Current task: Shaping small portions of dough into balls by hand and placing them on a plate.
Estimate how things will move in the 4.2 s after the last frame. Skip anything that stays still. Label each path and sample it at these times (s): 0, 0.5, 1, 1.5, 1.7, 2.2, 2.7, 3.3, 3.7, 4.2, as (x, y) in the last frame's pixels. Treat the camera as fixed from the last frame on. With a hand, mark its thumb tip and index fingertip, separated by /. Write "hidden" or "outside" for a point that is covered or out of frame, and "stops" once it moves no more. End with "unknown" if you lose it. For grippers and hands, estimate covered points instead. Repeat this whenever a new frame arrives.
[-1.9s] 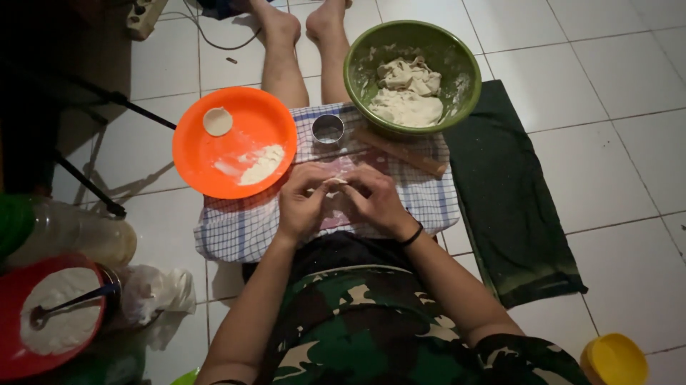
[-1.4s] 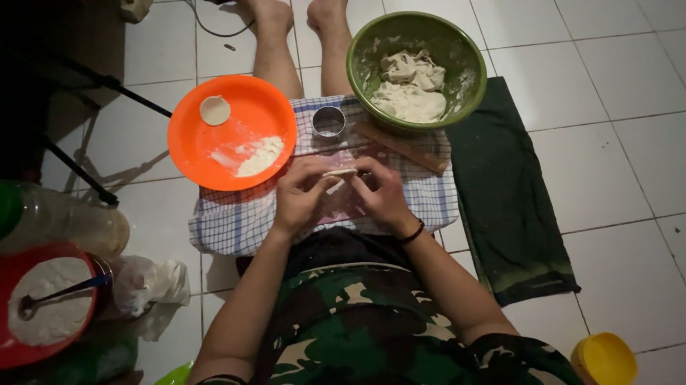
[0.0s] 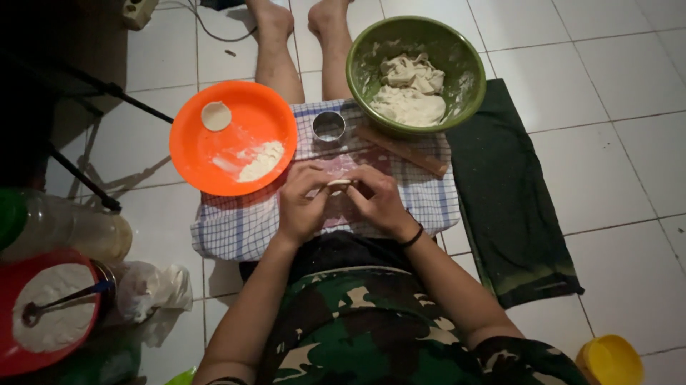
left hand: (339, 186)/(339, 182) (329, 185)/(330, 178) (336, 184)/(332, 169) (337, 194)/(336, 182) (336, 190)/(335, 185) (334, 192)/(333, 182) (331, 186)/(327, 177) (340, 195)/(332, 172) (329, 188)/(327, 180) (333, 187)/(327, 172)
right hand: (345, 188)/(341, 180) (342, 182)/(343, 173) (346, 179)/(349, 173) (344, 184)/(347, 181) (342, 186)/(347, 185) (342, 184)/(342, 179) (337, 187)/(335, 175) (339, 188)/(341, 183) (334, 191)/(334, 168) (342, 183)/(345, 168)

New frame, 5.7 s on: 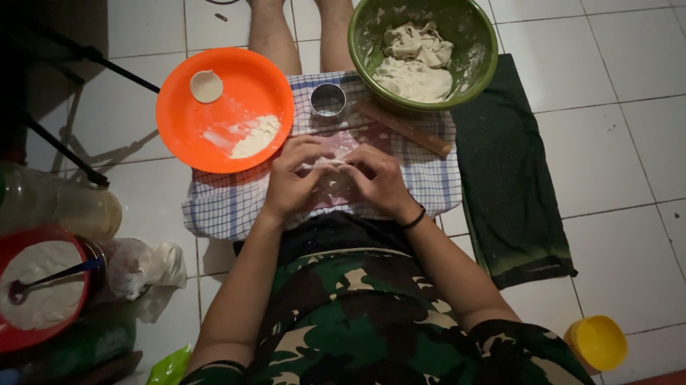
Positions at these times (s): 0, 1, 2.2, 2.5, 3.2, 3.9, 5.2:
small flat dough disc: (330, 164) (334, 164) (332, 166) (337, 159) (332, 160) (335, 167) (240, 134)
left hand: (337, 170)/(334, 155) (331, 171)/(332, 163) (335, 168)/(328, 160) (334, 165)/(328, 158) (332, 164)/(327, 157) (337, 168)/(330, 164) (248, 134)/(243, 133)

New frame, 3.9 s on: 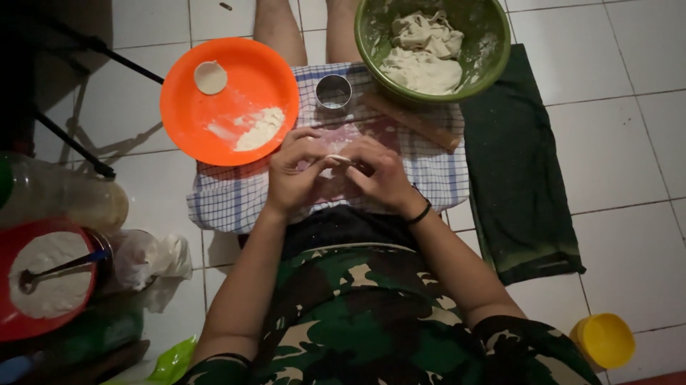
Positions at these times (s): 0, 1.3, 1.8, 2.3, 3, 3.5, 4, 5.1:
small flat dough disc: (339, 159) (243, 126) (235, 128) (222, 116) (223, 97) (254, 134) (270, 112) (345, 152)
left hand: (340, 161)/(334, 157) (251, 126)/(246, 124) (231, 120)/(239, 118) (223, 106)/(218, 101) (230, 99)/(227, 98) (255, 140)/(249, 138) (267, 105)/(265, 101) (352, 160)/(346, 153)
right hand: (342, 168)/(340, 160) (335, 162)/(337, 154) (334, 161)/(335, 153) (338, 163)/(335, 154) (340, 162)/(336, 154) (334, 159)/(335, 155) (337, 158)/(338, 148) (345, 158)/(344, 142)

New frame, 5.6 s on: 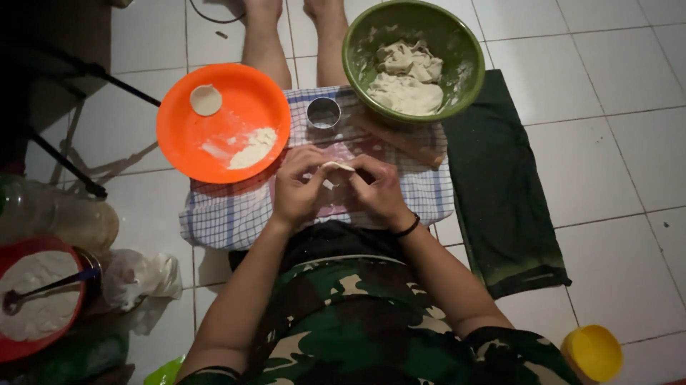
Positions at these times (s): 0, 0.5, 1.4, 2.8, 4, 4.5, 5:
left hand: (337, 166)/(334, 164) (334, 167)/(331, 154) (341, 173)/(339, 159) (350, 189)/(343, 171) (333, 170)/(334, 165) (341, 175)/(340, 157) (333, 165)/(329, 157)
right hand: (347, 174)/(342, 170) (343, 169)/(343, 166) (344, 176)/(344, 171) (345, 171)/(346, 171) (347, 165)/(346, 152) (344, 175)/(348, 174) (347, 166)/(347, 152)

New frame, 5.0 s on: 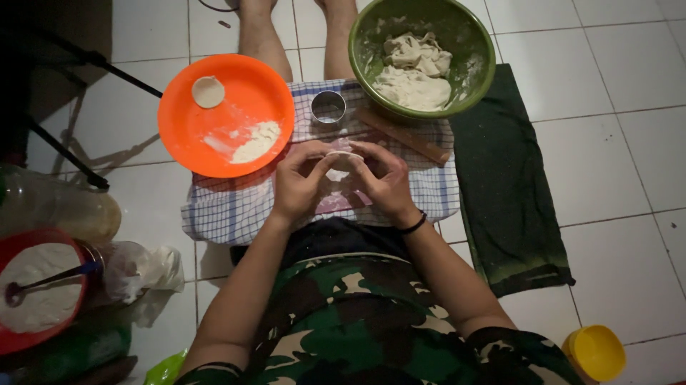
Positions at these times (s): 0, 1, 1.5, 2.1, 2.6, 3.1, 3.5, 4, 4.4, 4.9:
left hand: (335, 158)/(331, 150) (332, 159)/(332, 156) (334, 163)/(332, 153) (357, 176)/(342, 138) (329, 158)/(329, 154) (349, 170)/(342, 151) (334, 162)/(333, 161) (346, 172)/(341, 155) (330, 156)/(325, 150) (343, 165)/(337, 148)
right hand: (349, 160)/(350, 145) (344, 168)/(349, 163) (338, 168)/(341, 162) (352, 159)/(351, 168) (341, 167)/(342, 157) (348, 164)/(351, 162) (340, 168)/(341, 154) (353, 159)/(352, 158) (342, 165)/(347, 160) (347, 168)/(348, 159)

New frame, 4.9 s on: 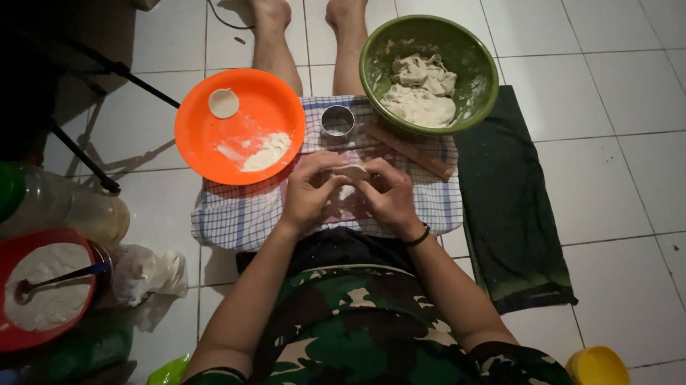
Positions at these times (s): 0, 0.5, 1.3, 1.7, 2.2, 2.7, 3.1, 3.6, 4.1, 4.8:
left hand: (350, 178)/(346, 162) (346, 177)/(342, 172) (347, 179)/(345, 171) (350, 179)/(349, 175) (338, 175)/(338, 169) (351, 186)/(348, 169) (339, 174)/(337, 173) (358, 191)/(352, 165) (341, 171)/(336, 168) (344, 172)/(343, 159)

